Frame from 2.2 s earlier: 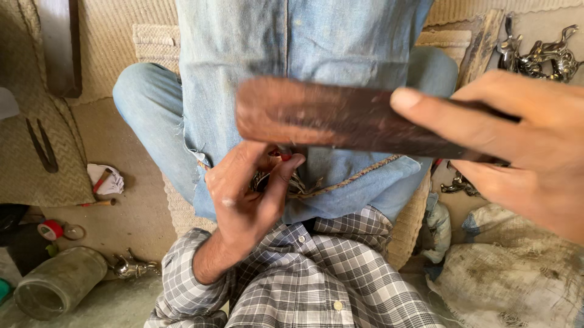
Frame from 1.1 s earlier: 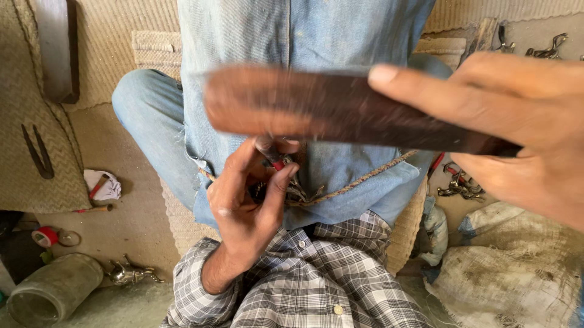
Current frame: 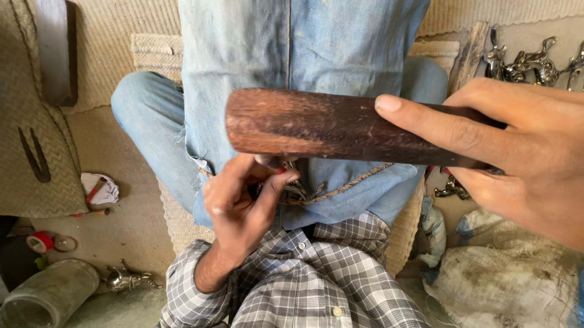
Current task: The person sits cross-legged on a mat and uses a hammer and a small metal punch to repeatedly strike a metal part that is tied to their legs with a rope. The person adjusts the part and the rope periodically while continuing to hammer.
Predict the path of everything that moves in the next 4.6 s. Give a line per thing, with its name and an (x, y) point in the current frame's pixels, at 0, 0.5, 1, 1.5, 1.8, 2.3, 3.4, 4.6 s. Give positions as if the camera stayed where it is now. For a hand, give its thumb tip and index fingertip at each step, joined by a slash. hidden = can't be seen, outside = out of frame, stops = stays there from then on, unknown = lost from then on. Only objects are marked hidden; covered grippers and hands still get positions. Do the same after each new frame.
dark wooden mallet: (360, 128) (409, 67) (359, 121) (352, 144) (360, 145) (389, 141) (508, 205) (490, 247)
metal punch with red band: (274, 165) (277, 158) (272, 165) (274, 172) (275, 175) (299, 166) (331, 185) (344, 205)
left hand: (287, 171)/(266, 143) (287, 165)/(276, 133) (287, 168)/(264, 144) (279, 180)/(246, 172) (284, 175)/(257, 164) (304, 169)/(295, 142) (299, 183)/(339, 172) (316, 197)/(359, 197)
right hand: (452, 163)/(391, 108) (452, 152)/(456, 62) (434, 158)/(391, 96) (449, 166)/(381, 144) (453, 173)/(389, 133) (454, 185)/(427, 120) (445, 202)/(484, 188) (418, 209)/(442, 211)

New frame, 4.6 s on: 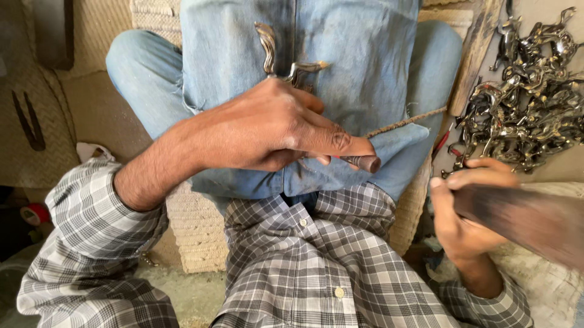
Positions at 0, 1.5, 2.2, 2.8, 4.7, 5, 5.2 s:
dark wooden mallet: (525, 220) (471, 70) (403, 102) (378, 112) (527, 150) (530, 153) (529, 165)
metal punch with red band: (358, 161) (307, 107) (288, 127) hidden hidden hidden (149, 229)
left hand: (324, 155)/(376, 146) (306, 119)/(314, 81) (292, 125)/(286, 94) (278, 135)/(261, 118) unknown
right hand: (438, 181)/(466, 181) (467, 128)/(511, 50) (487, 135)/(481, 121) (478, 125)/(407, 97) (445, 128)/(554, 127) (444, 133)/(553, 134) (450, 137)/(556, 135)

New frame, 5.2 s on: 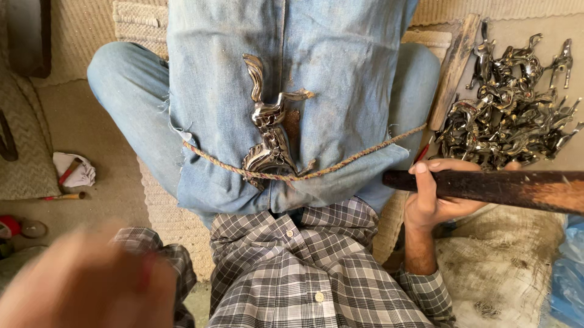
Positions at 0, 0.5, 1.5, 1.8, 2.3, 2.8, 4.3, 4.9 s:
dark wooden mallet: (497, 187) (491, 168) (500, 226) (504, 241) (468, 172) (501, 134) (386, 71) (429, 135)
metal punch with red band: (146, 272) (294, 116) (323, 158) (323, 161) (325, 161) (314, 148) (253, 136) (304, 150)
left hand: (112, 191)/(92, 152) (297, 151)/(298, 107) (307, 170)/(354, 145) (305, 173)/(354, 148) (281, 158)/(347, 144) (292, 159)/(325, 131) (268, 147)/(244, 113) (294, 161)/(314, 136)
right hand: (428, 158)/(521, 160) (409, 181)/(445, 164) (432, 209)/(513, 205) (440, 213)/(497, 210) (418, 184)/(468, 172) (427, 178)/(503, 148) (444, 143)/(406, 70) (436, 176)/(478, 144)

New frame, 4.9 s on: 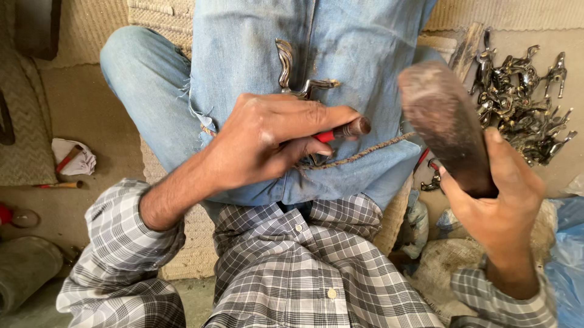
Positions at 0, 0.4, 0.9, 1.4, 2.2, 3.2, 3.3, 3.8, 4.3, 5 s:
dark wooden mallet: (447, 128) (475, 177) (421, 191) (406, 224) (465, 231) (494, 223) (402, 182) (418, 175) (518, 145) (480, 72)
metal punch with red band: (336, 133) (344, 155) (346, 172) (340, 191) (346, 168) (346, 164) (345, 165) (344, 162) (328, 131) (291, 126)
left hand: (322, 145)/(350, 117) (295, 152)/(359, 137) (323, 170)/(377, 167) (321, 184)/(369, 199) (310, 164)/(371, 161) (322, 168)/(369, 153) (319, 169)/(369, 156) (318, 162)/(366, 156) (315, 152)/(348, 113) (296, 139)/(294, 106)
right hand: (450, 169)/(500, 134) (439, 194)/(503, 190) (406, 188)/(447, 190) (403, 198)/(420, 205) (401, 188)/(416, 188) (411, 195)/(493, 207) (405, 194)/(460, 206) (396, 194)/(440, 183) (430, 170)/(498, 140) (453, 140)/(481, 80)

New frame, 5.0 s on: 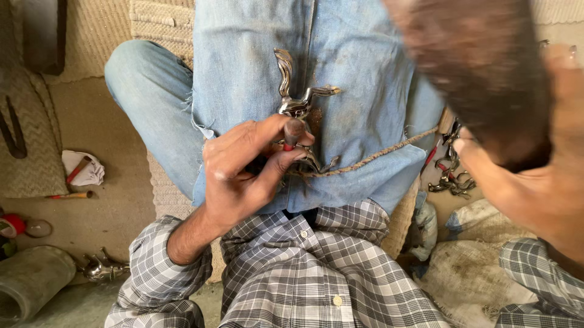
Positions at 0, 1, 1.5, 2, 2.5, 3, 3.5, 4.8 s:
dark wooden mallet: (484, 77) (534, 148) (434, 158) (437, 164) (524, 168) (420, 168) (400, 211) (428, 217)
metal punch with red band: (291, 137) (329, 158) (326, 151) (331, 158) (335, 164) (327, 157) (240, 182) (280, 209)
shiny metal horse figurine: (296, 111) (296, 111) (296, 111) (296, 111) (296, 111) (296, 111) (296, 111) (327, 144)
thin braided rope: (321, 174) (321, 174) (321, 174) (321, 174) (321, 174) (321, 174) (321, 174) (311, 193)
left hand: (297, 149)/(294, 118) (311, 162)/(335, 143) (320, 161)/(333, 135) (307, 158)/(337, 141) (303, 160)/(341, 148) (311, 158)/(344, 143) (248, 177)/(244, 152) (277, 208)/(281, 191)
right hand: (457, 146)/(484, 86) (473, 178)/(535, 148) (473, 178)/(493, 147) (476, 178)/(485, 152) (453, 187)/(493, 166) (441, 187)/(458, 163) (390, 198)/(403, 176) (317, 160)/(328, 131)

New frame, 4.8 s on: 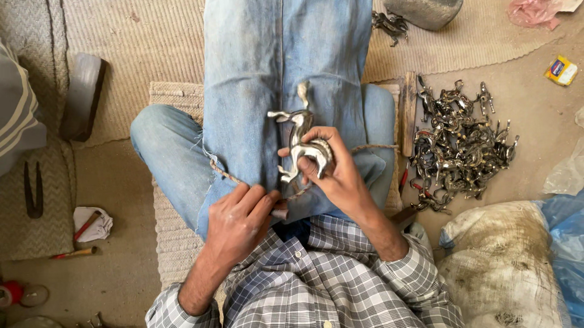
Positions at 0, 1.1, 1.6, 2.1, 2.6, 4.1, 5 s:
metal punch with red band: (276, 212) (296, 178) (214, 177) (201, 169) (196, 153) (241, 192) (295, 197)
thin braided rope: (299, 192) (315, 170) (312, 170) (315, 163) (312, 152) stops
left hand: (274, 213)/(275, 195) (290, 183)/(289, 168) (214, 163)/(220, 160) (203, 153)/(207, 158) (201, 141)/(202, 151) (248, 170)/(248, 168) (295, 195)/(295, 182)
right hand: (299, 162)/(304, 142) (316, 179)/(319, 147) (389, 151)/(390, 136) (391, 208)/(392, 189) (379, 165)/(386, 143) (323, 178)/(329, 153) (315, 179)/(323, 152)

